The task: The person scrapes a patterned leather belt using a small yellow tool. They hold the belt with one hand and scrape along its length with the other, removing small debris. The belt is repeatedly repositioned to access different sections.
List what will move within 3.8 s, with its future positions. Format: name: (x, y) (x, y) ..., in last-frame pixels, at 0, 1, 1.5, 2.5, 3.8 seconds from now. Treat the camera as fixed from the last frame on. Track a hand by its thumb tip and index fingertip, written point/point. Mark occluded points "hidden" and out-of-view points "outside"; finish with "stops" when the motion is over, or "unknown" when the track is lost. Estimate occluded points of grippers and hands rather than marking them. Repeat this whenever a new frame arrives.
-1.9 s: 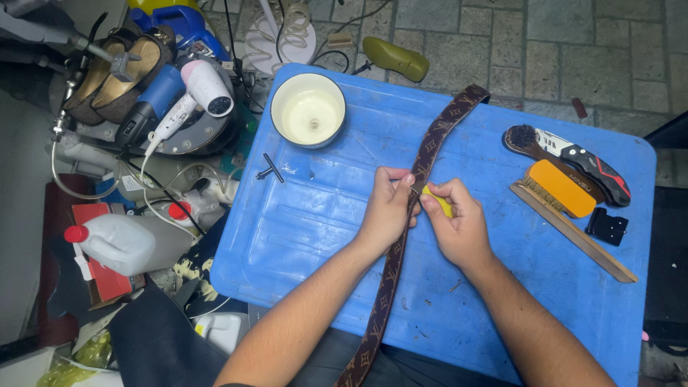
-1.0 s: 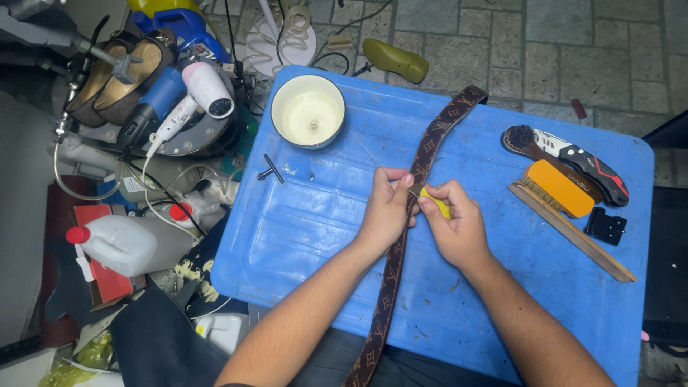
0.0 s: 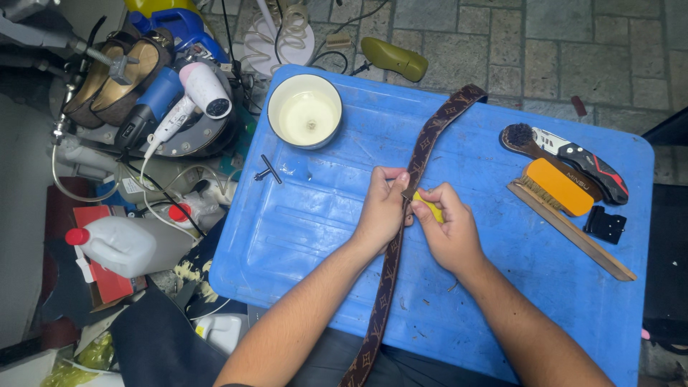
brown patterned leather belt: (402, 217) (428, 216) (417, 215) (417, 212) (419, 208)
small yellow scraper tool: (428, 205) (462, 177) (452, 197) (445, 206) (446, 200)
left hand: (404, 174)/(404, 176) (429, 201)/(426, 171) (423, 186)/(429, 203) (419, 189)/(425, 202) (419, 181)/(426, 198)
right hand: (417, 205)/(421, 203) (463, 184)/(470, 170) (444, 196)/(448, 192) (436, 206)/(440, 203) (439, 201)/(443, 199)

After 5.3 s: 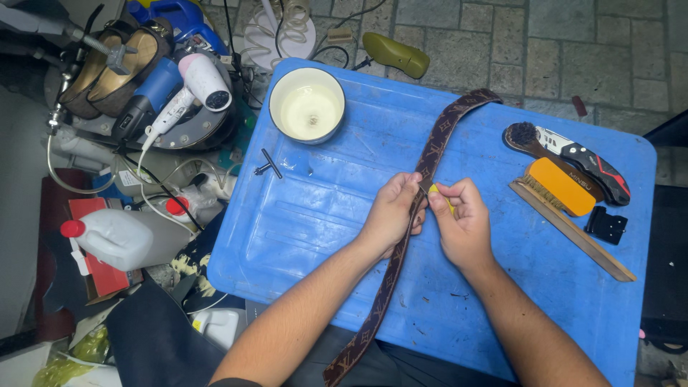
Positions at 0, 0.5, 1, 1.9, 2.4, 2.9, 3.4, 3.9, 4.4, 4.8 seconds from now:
brown patterned leather belt: (416, 202) (417, 201) (425, 201) (428, 208) (457, 208) stops
small yellow scraper tool: (441, 198) (439, 203) (443, 188) (460, 218) (476, 186) (470, 188) (469, 184) (470, 197) (473, 193) (469, 198)
left hand: (417, 177)/(425, 189) (415, 175)/(423, 191) (424, 183)/(439, 179) (424, 252)/(420, 217) (437, 217)/(445, 185) (451, 200)/(462, 170) (453, 197)/(461, 170) (457, 195)/(462, 171) (454, 203)/(468, 179) (454, 202)/(458, 179)
right hand: (434, 197)/(438, 195) (431, 205)/(435, 202) (442, 193)/(443, 184) (458, 218)/(458, 209) (473, 183)/(473, 178) (470, 190)/(474, 192) (469, 184)/(470, 185) (471, 196)/(469, 198) (474, 193)/(473, 194) (472, 197)/(469, 201)

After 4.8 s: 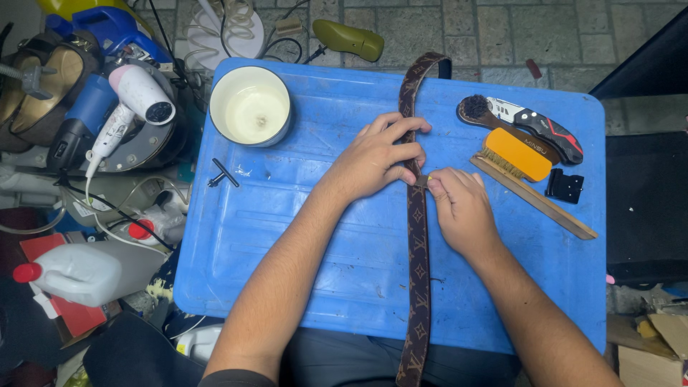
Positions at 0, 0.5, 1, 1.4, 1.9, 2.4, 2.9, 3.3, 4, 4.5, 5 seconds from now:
small yellow scraper tool: (430, 182) (431, 184) (429, 189) (429, 194) (430, 197) (427, 223) (433, 177) (425, 169) (429, 189) stops
left hand: (416, 188)/(417, 165) (417, 188)/(417, 164) (418, 187)/(417, 163) (418, 187)/(416, 163) (419, 187)/(417, 163) (415, 180)/(412, 157) (410, 202)/(417, 165) (411, 202)/(428, 145) (418, 209)/(428, 152) (417, 202)/(424, 166) (415, 202)/(424, 169)
right hand: (432, 181)/(431, 184) (433, 185)/(432, 188) (432, 190)/(433, 191) (432, 193)/(433, 196) (433, 197)/(434, 199) (432, 223)/(431, 225) (437, 179)/(439, 177) (427, 171)/(429, 170) (435, 189)/(432, 192) stops

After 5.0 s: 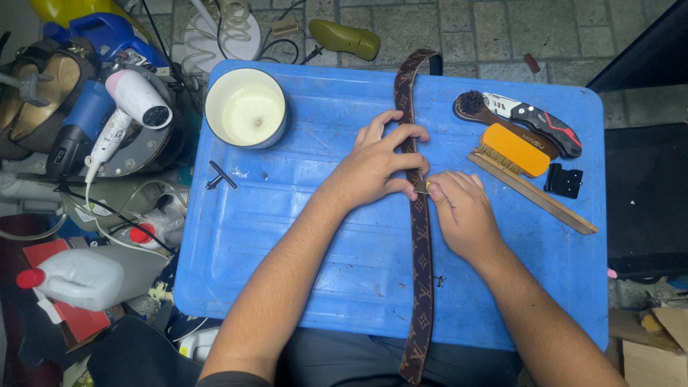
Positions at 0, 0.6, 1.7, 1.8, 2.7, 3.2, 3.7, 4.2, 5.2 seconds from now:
small yellow scraper tool: (428, 186) (429, 191) (433, 204) (433, 197) (423, 170) (425, 182) (426, 185) (432, 196) (429, 187)
left hand: (414, 204)/(422, 170) (413, 204)/(420, 174) (413, 203)/(421, 171) (411, 200)/(418, 170) (412, 190)/(419, 159) (415, 189)/(419, 160) (415, 190)/(418, 162) (417, 193)/(426, 166) (416, 201)/(423, 171)
right hand: (432, 186)/(430, 188) (431, 193)/(429, 195) (436, 206)/(434, 206) (438, 198)/(435, 196) (428, 171)/(425, 172) (430, 181)/(426, 184) (431, 186)/(429, 186) (437, 196)/(435, 198) (434, 187)/(431, 189)

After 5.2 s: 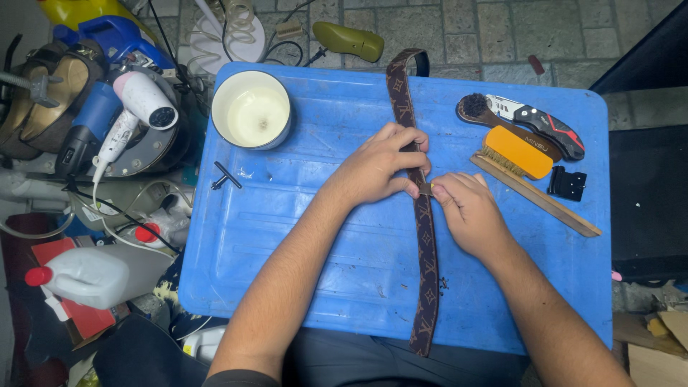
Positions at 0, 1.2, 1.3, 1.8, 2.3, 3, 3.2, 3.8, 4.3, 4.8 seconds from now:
small yellow scraper tool: (431, 188) (434, 231) (439, 228) (429, 171) (434, 201) (440, 223) (430, 195) (425, 187) (428, 204) (431, 187)
left hand: (418, 202)/(425, 172) (416, 197)/(423, 169) (416, 198)/(425, 168) (416, 212)/(427, 168) (416, 212)/(424, 170) (416, 227)/(428, 193) (413, 206)/(422, 177) (410, 204)/(418, 174) stops
right hand: (436, 188)/(433, 190) (439, 232)/(436, 232) (444, 227)/(443, 228) (434, 176)/(434, 177) (437, 204)/(435, 205) (445, 224)/(444, 224) (437, 196)/(436, 197) (428, 188)/(428, 189) (433, 207)/(433, 207) (436, 188)/(436, 189)

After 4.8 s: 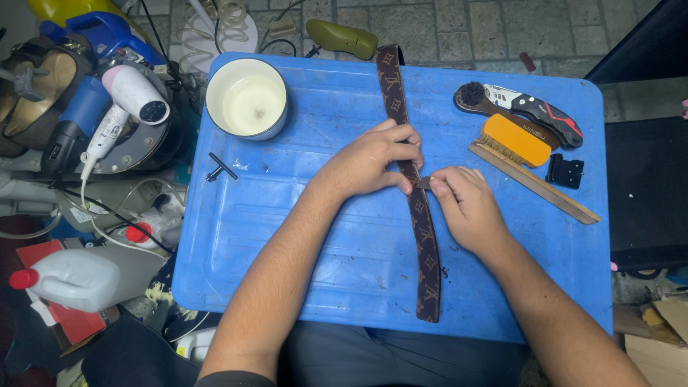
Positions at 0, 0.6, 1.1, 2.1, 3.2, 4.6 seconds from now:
small yellow scraper tool: (429, 182) (427, 208) (428, 189) (427, 199) (433, 165) (428, 166)
left hand: (409, 197)/(418, 166) (411, 198)/(418, 171) (410, 214)/(421, 182) (412, 210)/(419, 180) (407, 191)/(413, 152) (408, 193)/(410, 155)
right hand: (433, 183)/(434, 185) (430, 209)/(430, 215) (433, 190)/(432, 193) (433, 202)/(431, 201) (421, 163)/(427, 157) (422, 165)/(428, 168)

